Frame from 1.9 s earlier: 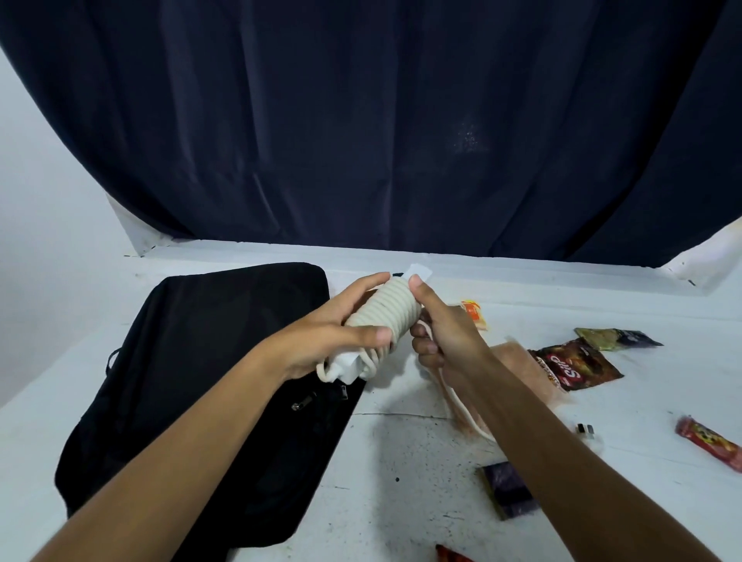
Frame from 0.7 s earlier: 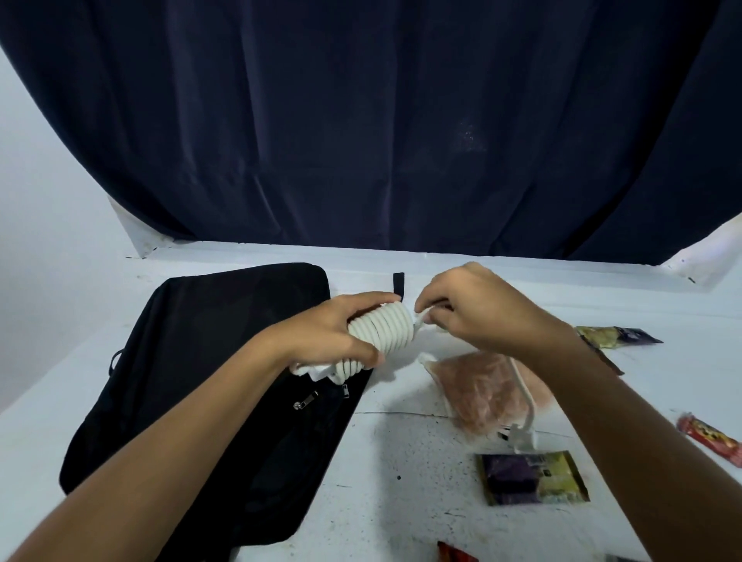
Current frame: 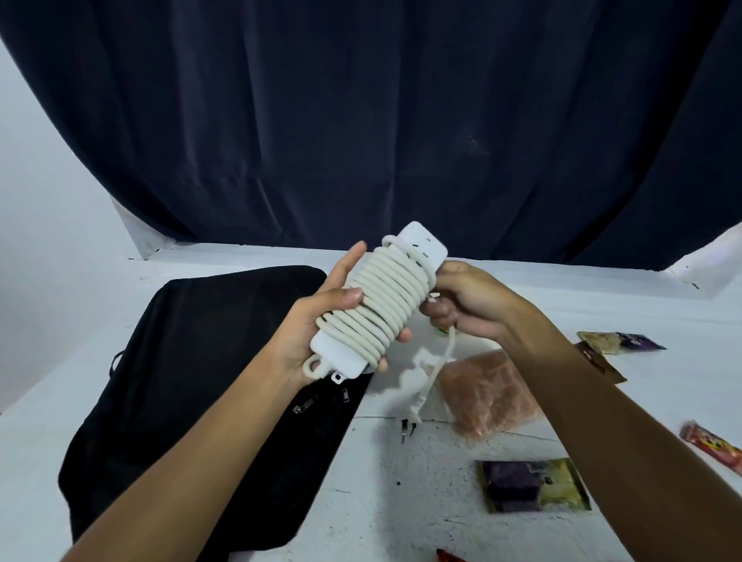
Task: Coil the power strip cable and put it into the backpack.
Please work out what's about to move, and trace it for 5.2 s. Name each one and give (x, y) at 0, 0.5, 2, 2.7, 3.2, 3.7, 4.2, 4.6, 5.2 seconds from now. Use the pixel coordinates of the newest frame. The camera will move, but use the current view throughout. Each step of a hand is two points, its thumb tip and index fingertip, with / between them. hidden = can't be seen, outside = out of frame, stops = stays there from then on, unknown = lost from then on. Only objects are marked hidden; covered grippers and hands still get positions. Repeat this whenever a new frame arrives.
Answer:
white power strip with cable: (378, 301) (373, 321) (350, 327) (361, 382) (384, 339) (382, 348) (379, 359) (375, 367) (374, 360)
left hand: (370, 302)/(380, 249) (375, 332)/(378, 256) (353, 333)/(357, 271) (356, 389)/(401, 339) (372, 337)/(427, 299) (374, 340)/(416, 300) (371, 360)/(401, 292) (372, 369)/(395, 305) (378, 370)/(382, 300)
right hand: (420, 290)/(416, 285) (410, 280)/(415, 310) (434, 318)/(417, 328) (412, 356)/(431, 317) (403, 274)/(415, 273) (417, 318)/(397, 315) (418, 314)/(388, 323) (410, 321)/(398, 334) (397, 331)/(412, 327)

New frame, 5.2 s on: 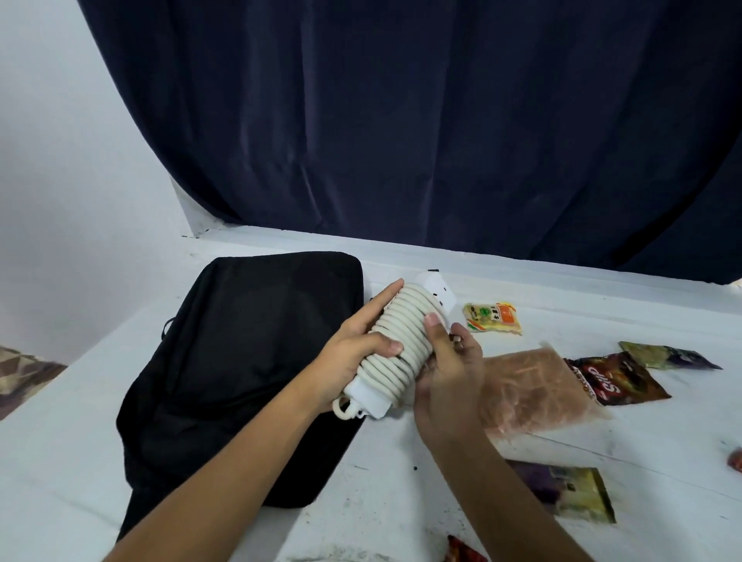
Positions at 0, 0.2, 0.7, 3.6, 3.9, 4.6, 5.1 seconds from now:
white power strip with cable: (400, 344) (384, 351) (323, 367) hidden hidden hidden hidden
black backpack: (249, 365) (249, 365) (249, 365) (212, 368) (197, 393) (241, 384) (253, 381)
left hand: (403, 353)/(412, 287) (385, 355)/(388, 291) (302, 334)/(314, 308) (191, 228)/(189, 247) (183, 257)/(170, 277) (192, 440)/(211, 434) (162, 365)/(149, 349)
right hand: (424, 318)/(440, 317) (385, 332)/(427, 315) (310, 352)/(358, 328) unknown

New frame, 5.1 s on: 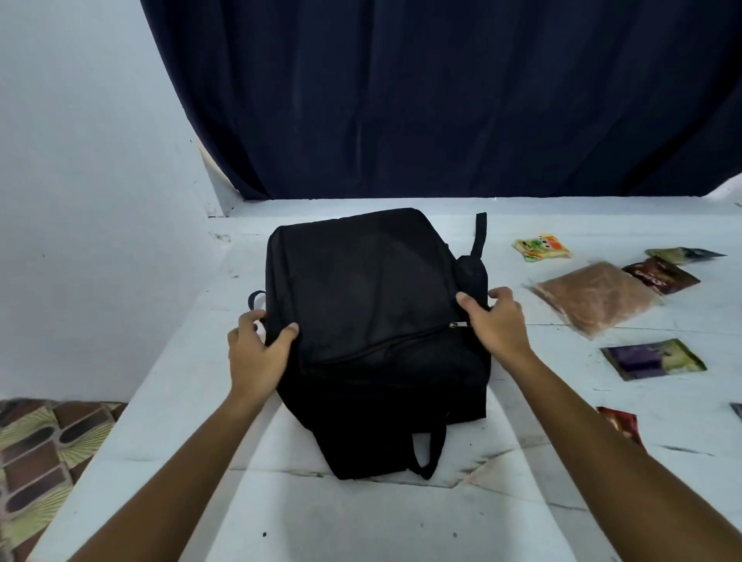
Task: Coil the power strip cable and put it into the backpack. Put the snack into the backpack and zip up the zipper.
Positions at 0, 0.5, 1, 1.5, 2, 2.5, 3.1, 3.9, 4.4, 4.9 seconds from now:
black backpack: (373, 330) (410, 335) (472, 356) (486, 356) (487, 354) (509, 389) (540, 354) (503, 364) (517, 355) (515, 363)
clear bag of orange snacks: (595, 297) (595, 297) (595, 297) (595, 297) (598, 260) (618, 345) (455, 329) (477, 336) (490, 331) (504, 326)
left hand: (295, 326)/(271, 316) (340, 353)/(315, 329) (412, 381)/(378, 358) (501, 387)/(475, 368) (482, 367)/(476, 371) (478, 279)/(479, 289) (507, 225)/(507, 236) (475, 293)/(479, 262) (458, 288)/(500, 224) (464, 306)/(506, 236)
right hand: (460, 296)/(484, 297) (478, 305)/(490, 299) (538, 321)/(541, 306) (618, 313)/(560, 268) (592, 262)/(604, 238) (616, 337)/(562, 325) (434, 308)/(445, 303) (478, 341)/(472, 312) (457, 287)/(445, 285) (449, 312)/(435, 299)

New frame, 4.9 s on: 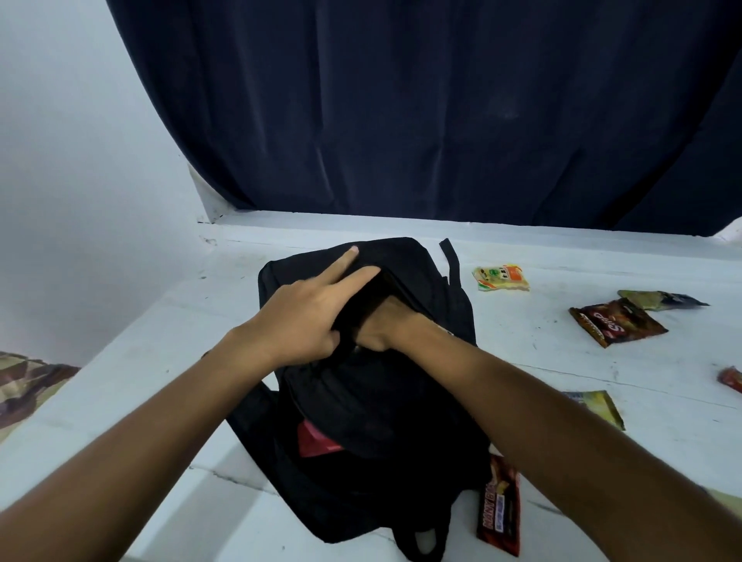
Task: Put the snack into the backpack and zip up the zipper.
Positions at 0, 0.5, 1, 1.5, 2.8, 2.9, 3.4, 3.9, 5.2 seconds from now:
black backpack: (365, 388) (373, 384) (379, 386) (371, 400) (365, 387) (373, 387) (375, 388) (371, 391) (375, 370)
small purple and yellow snack packet: (596, 407) (596, 407) (583, 419) (419, 385) hidden hidden hidden hidden hidden
red and black wafer packet: (500, 503) (500, 503) (500, 503) (500, 503) (500, 503) (500, 503) (505, 492) (418, 470) hidden
left hand: (327, 326)/(377, 262) (351, 332)/(373, 269) (356, 348)/(373, 282) (316, 333)/(376, 275) (322, 366)/(368, 309) (326, 380)/(367, 323) (335, 417)/(360, 346) (326, 387)/(360, 330) (327, 310)/(375, 270)
right hand: (347, 331)/(343, 317) (554, 391)/(538, 369) (577, 430)/(546, 398) (383, 371)/(384, 367) (411, 390)/(398, 394) (450, 427)/(450, 440) (496, 476)/(498, 446) (427, 432)/(430, 427) (454, 241)/(438, 242)

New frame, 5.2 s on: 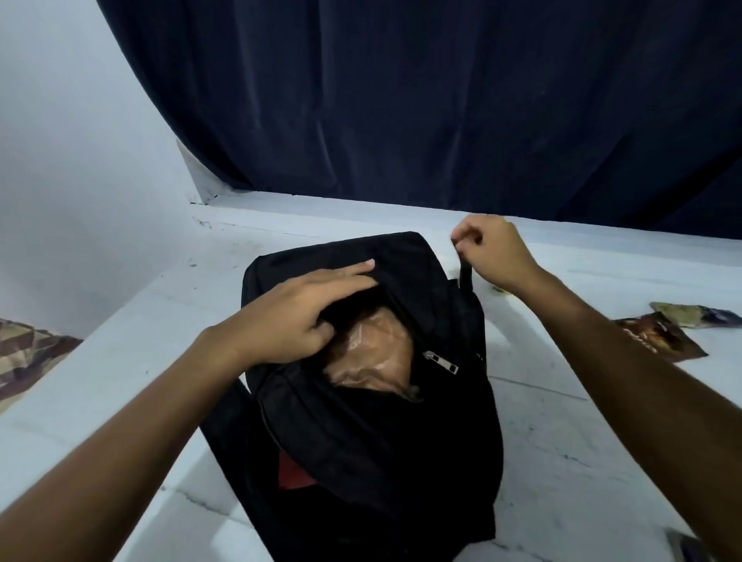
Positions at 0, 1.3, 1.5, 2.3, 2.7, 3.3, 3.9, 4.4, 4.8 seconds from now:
black backpack: (369, 400) (375, 412) (368, 427) (363, 430) (362, 404) (384, 393) (509, 400) (555, 419) (538, 404)
small yellow, green and orange snack packet: hidden (402, 321) (351, 399) hidden hidden hidden hidden hidden hidden
purple and yellow layer cake packet: (690, 548) (690, 548) (690, 548) (690, 548) (690, 548) (690, 548) (690, 548) (690, 548) outside
left hand: (316, 326)/(375, 280) (338, 341)/(372, 312) (314, 326)/(375, 281) (308, 353)/(379, 338) (266, 337)/(248, 347) (298, 337)/(293, 349) (430, 325)/(423, 339) (560, 435)/(550, 400) (520, 431)/(537, 410)
right hand: (470, 244)/(450, 243) (401, 326)/(370, 310) (387, 382)/(356, 374) (361, 414)/(344, 404) (452, 309)/(451, 343) (473, 326)/(475, 344) (630, 353)/(624, 357) outside/(731, 526) outside

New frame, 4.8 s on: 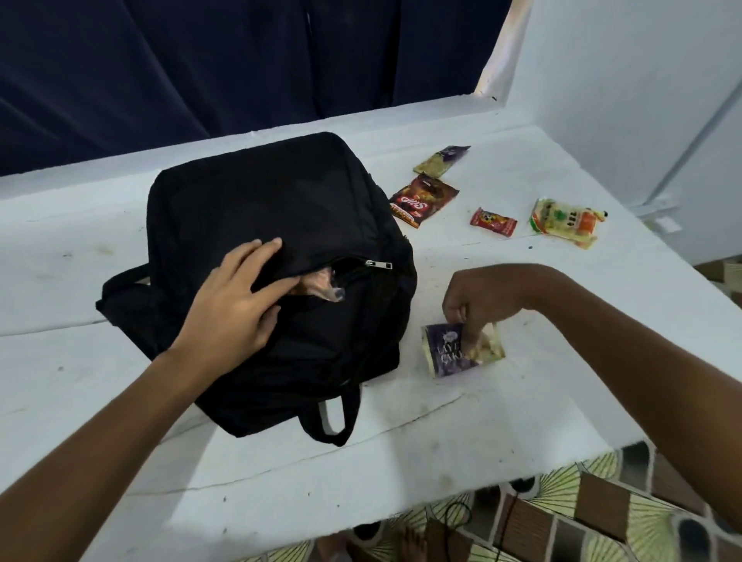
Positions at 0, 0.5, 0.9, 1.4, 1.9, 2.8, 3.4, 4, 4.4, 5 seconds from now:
black backpack: (284, 278) (283, 287) (249, 282) (244, 274) (267, 274) (281, 284) (271, 289) (253, 275) stops
purple and yellow layer cake packet: (464, 346) (262, 290) (259, 264) (256, 234) (253, 204) hidden hidden hidden hidden hidden
brown Siip snack bag: (422, 199) (422, 199) (422, 199) (422, 199) (398, 202) (324, 210) (255, 269) (268, 265) hidden hidden
left hand: (274, 306)/(288, 283) (206, 246)/(267, 206) (191, 219)/(249, 169) (200, 212)/(257, 161) (200, 218)/(257, 166) (214, 224)/(265, 168) (197, 215)/(263, 160) (192, 209)/(254, 144) (198, 213)/(263, 154) (201, 222)/(260, 163)
right hand: (463, 354)/(464, 338) (258, 258)/(265, 256) unknown

